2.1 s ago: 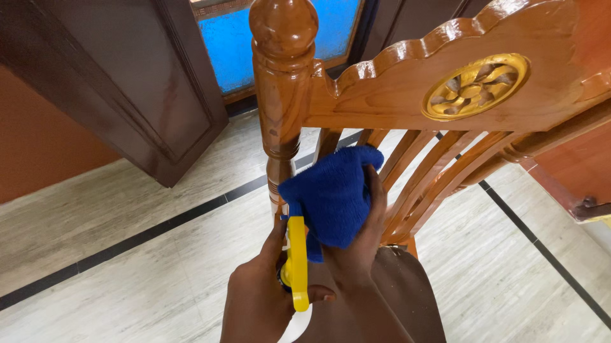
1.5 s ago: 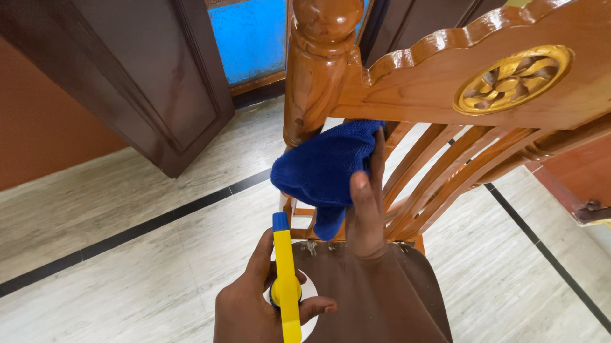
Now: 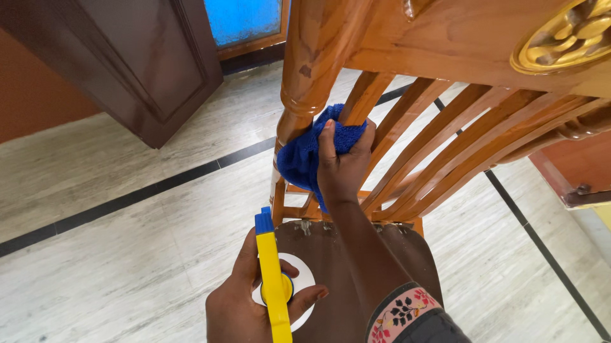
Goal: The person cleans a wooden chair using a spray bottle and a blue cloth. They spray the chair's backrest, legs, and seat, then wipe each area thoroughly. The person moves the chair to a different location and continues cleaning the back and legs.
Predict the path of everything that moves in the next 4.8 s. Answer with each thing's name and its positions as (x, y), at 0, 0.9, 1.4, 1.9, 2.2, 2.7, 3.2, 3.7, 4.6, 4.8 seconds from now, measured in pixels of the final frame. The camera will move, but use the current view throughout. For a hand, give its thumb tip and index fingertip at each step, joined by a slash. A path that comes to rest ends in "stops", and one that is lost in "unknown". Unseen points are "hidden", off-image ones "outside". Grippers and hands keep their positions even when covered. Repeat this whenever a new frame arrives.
white spray bottle with yellow and blue trigger head: (278, 288) (287, 305) (296, 324) (303, 325) (305, 322) (301, 316) (292, 313) (293, 305) (288, 254) (286, 244)
blue cloth: (310, 155) (305, 194) (301, 211) (301, 213) (304, 204) (312, 173) (336, 138) (372, 143) (400, 148) (449, 188)
left hand: (320, 292)/(259, 220) (332, 311)/(270, 235) (335, 330)/(283, 268) (340, 330)/(288, 264) (340, 333)/(286, 264) (342, 329)/(286, 261) (337, 315)/(277, 253) (336, 307)/(277, 244) (331, 256)/(262, 180) (333, 248)/(259, 174)
right hand: (328, 123)/(342, 116) (315, 176)/(327, 169) (305, 200)/(315, 185) (305, 202)/(320, 193) (312, 187)/(333, 176) (318, 145)/(338, 134) (337, 111)/(376, 89) (404, 116)/(449, 118) (431, 127)/(471, 95) (481, 161)/(540, 150)

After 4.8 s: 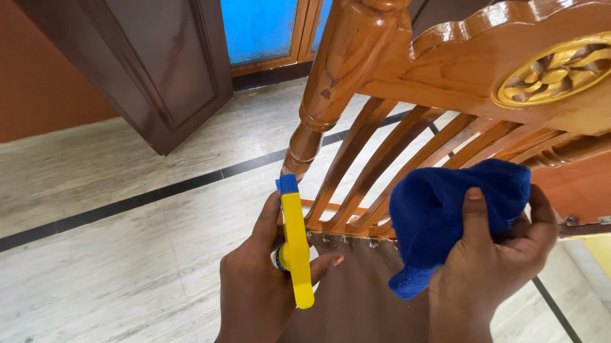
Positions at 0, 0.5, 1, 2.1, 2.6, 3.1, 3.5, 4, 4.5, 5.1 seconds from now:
white spray bottle with yellow and blue trigger head: (295, 255) (294, 261) (296, 259) (298, 276) (290, 278) (274, 273) (273, 278) (285, 281) (294, 283) (304, 286)
blue cloth: (445, 214) (394, 152) (377, 155) (356, 191) (337, 230) (329, 251) (327, 269) (332, 268) (339, 247) (362, 210)
left hand: (337, 263)/(274, 190) (338, 267)/(279, 188) (340, 261)/(279, 188) (340, 274)/(282, 206) (331, 276)/(273, 213) (314, 270)/(256, 216) (309, 276)/(251, 221) (322, 280)/(265, 221) (332, 286)/(279, 221) (344, 290)/(289, 214)
right hand: (473, 192)/(525, 185) (396, 135)/(458, 123) (404, 116)/(438, 104) (368, 163)/(389, 155) (345, 210)/(367, 201) (333, 230)/(352, 218) (330, 240)/(346, 228) (334, 239)/(351, 233) (342, 221)/(364, 214) (367, 179)/(387, 175)

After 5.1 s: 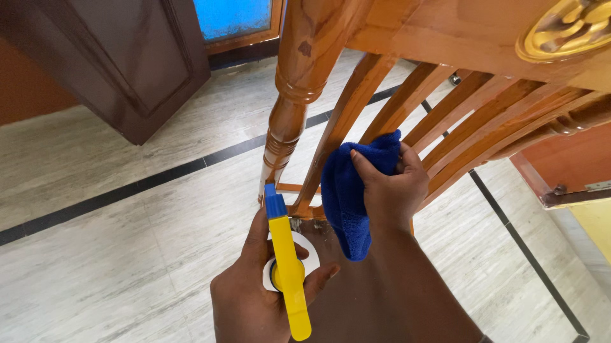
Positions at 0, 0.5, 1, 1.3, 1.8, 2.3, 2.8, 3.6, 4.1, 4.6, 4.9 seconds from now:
white spray bottle with yellow and blue trigger head: (288, 272) (305, 265) (343, 249) (397, 224) (406, 214) (369, 249) (350, 259) (331, 265) (325, 275) (319, 286) (313, 294)
blue cloth: (350, 186) (385, 124) (428, 167) (457, 190) (475, 164) (418, 108) (408, 114) (402, 106) (355, 186) (345, 223) (345, 227)
left hand: (332, 273)/(269, 194) (351, 266)/(286, 195) (387, 260)/(327, 177) (441, 252)/(387, 165) (435, 236)/(400, 161) (414, 263)/(353, 180) (395, 262)/(333, 192) (370, 269)/(314, 199) (365, 279)/(309, 214) (358, 288)/(300, 224) (351, 297)/(298, 237)
right hand: (355, 153)/(376, 147) (399, 78)/(416, 71) (446, 133)/(464, 120) (465, 179)/(491, 162) (479, 148)/(505, 130) (440, 79)/(473, 58) (436, 63)/(456, 62) (429, 62)/(466, 54) (363, 162)/(386, 151) (348, 198)/(361, 191) (345, 204)/(358, 195)

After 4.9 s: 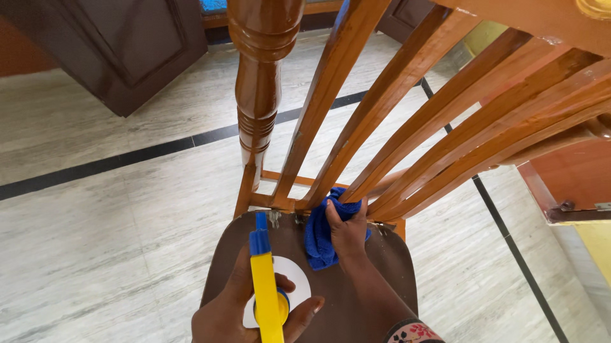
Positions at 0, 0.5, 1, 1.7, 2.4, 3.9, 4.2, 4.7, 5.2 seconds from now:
white spray bottle with yellow and blue trigger head: (272, 300) (283, 291) (289, 291) (293, 291) (297, 281) (354, 273) (410, 249) (423, 211) (405, 223)
blue cloth: (326, 226) (322, 233) (326, 235) (344, 223) (372, 175) (485, 190) (498, 198) (508, 183) (482, 126)
left hand: (315, 306)/(262, 236) (327, 290)/(273, 217) (334, 289)/(276, 212) (341, 293)/(278, 212) (347, 285)/(281, 203) (405, 286)/(345, 182) (455, 285)/(410, 173) (452, 242)/(430, 153) (434, 249)/(401, 143)
right hand: (328, 202)/(342, 193) (320, 211)/(339, 197) (325, 215)/(345, 200) (343, 199)/(355, 184) (380, 135)/(402, 132) (520, 150)/(573, 167) (512, 225)/(584, 180) (504, 208)/(579, 158) (491, 122)/(585, 80)

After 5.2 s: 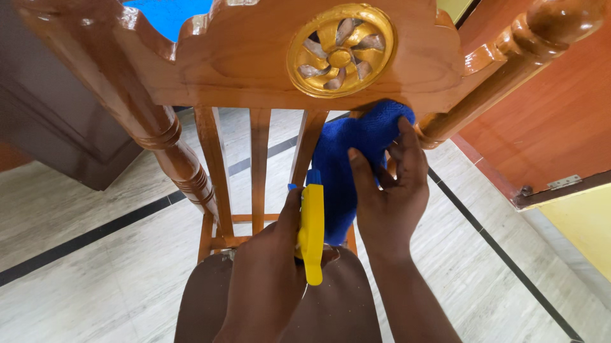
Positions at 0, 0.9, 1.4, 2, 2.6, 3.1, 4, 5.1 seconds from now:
white spray bottle with yellow and blue trigger head: (307, 242) (275, 250) (258, 263) (259, 274) (258, 299) (273, 307) (285, 326) (368, 241)
blue cloth: (347, 160) (331, 156) (333, 156) (318, 205) (319, 245) (320, 249) (324, 260) (418, 209)
left hand: (333, 258)/(296, 182) (303, 259)/(261, 191) (289, 274)/(250, 207) (293, 278)/(249, 215) (292, 298)/(248, 240) (306, 304)/(263, 246) (318, 321)/(278, 264) (386, 264)/(365, 202)
right hand: (353, 156)/(401, 119) (342, 118)/(377, 112) (352, 109)/(380, 101) (325, 179)/(343, 168) (322, 224)/(336, 209) (319, 231)/(330, 221) (322, 244)/(337, 234) (400, 214)/(419, 194)

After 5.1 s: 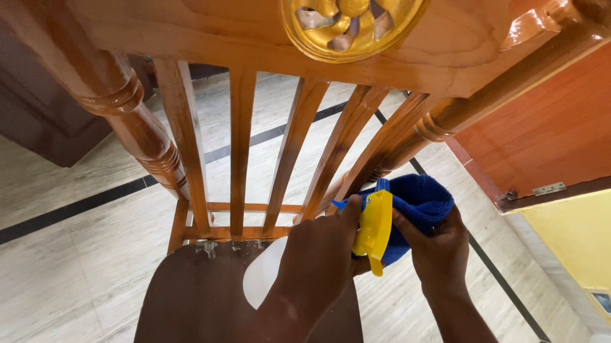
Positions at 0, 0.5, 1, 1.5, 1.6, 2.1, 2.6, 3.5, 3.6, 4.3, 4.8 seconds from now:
white spray bottle with yellow and blue trigger head: (359, 238) (351, 230) (312, 245) (308, 254) (303, 253) (300, 267) (278, 284) (285, 326) (286, 330) (285, 340) outside
blue cloth: (412, 208) (408, 141) (390, 134) (357, 185) (361, 180) (396, 140) (351, 207) (326, 248) (324, 254) (341, 251) (334, 243)
left hand: (376, 263)/(359, 196) (376, 256)/(341, 169) (337, 265)/(300, 188) (336, 275)/(298, 199) (334, 271)/(297, 192) (331, 281)/(289, 203) (314, 292)/(269, 216) (315, 333)/(280, 262) (316, 336)/(282, 265) outside/(284, 275) outside/(269, 290)
right hand: (393, 212)/(414, 192) (402, 124)/(424, 120) (395, 103)/(422, 103) (360, 158)/(380, 161) (372, 146)/(393, 152) (404, 109)/(429, 108) (349, 185)/(374, 180) (322, 244)/(346, 233) (319, 252)/(343, 240) (340, 228)/(352, 215) (329, 249)/(335, 230)

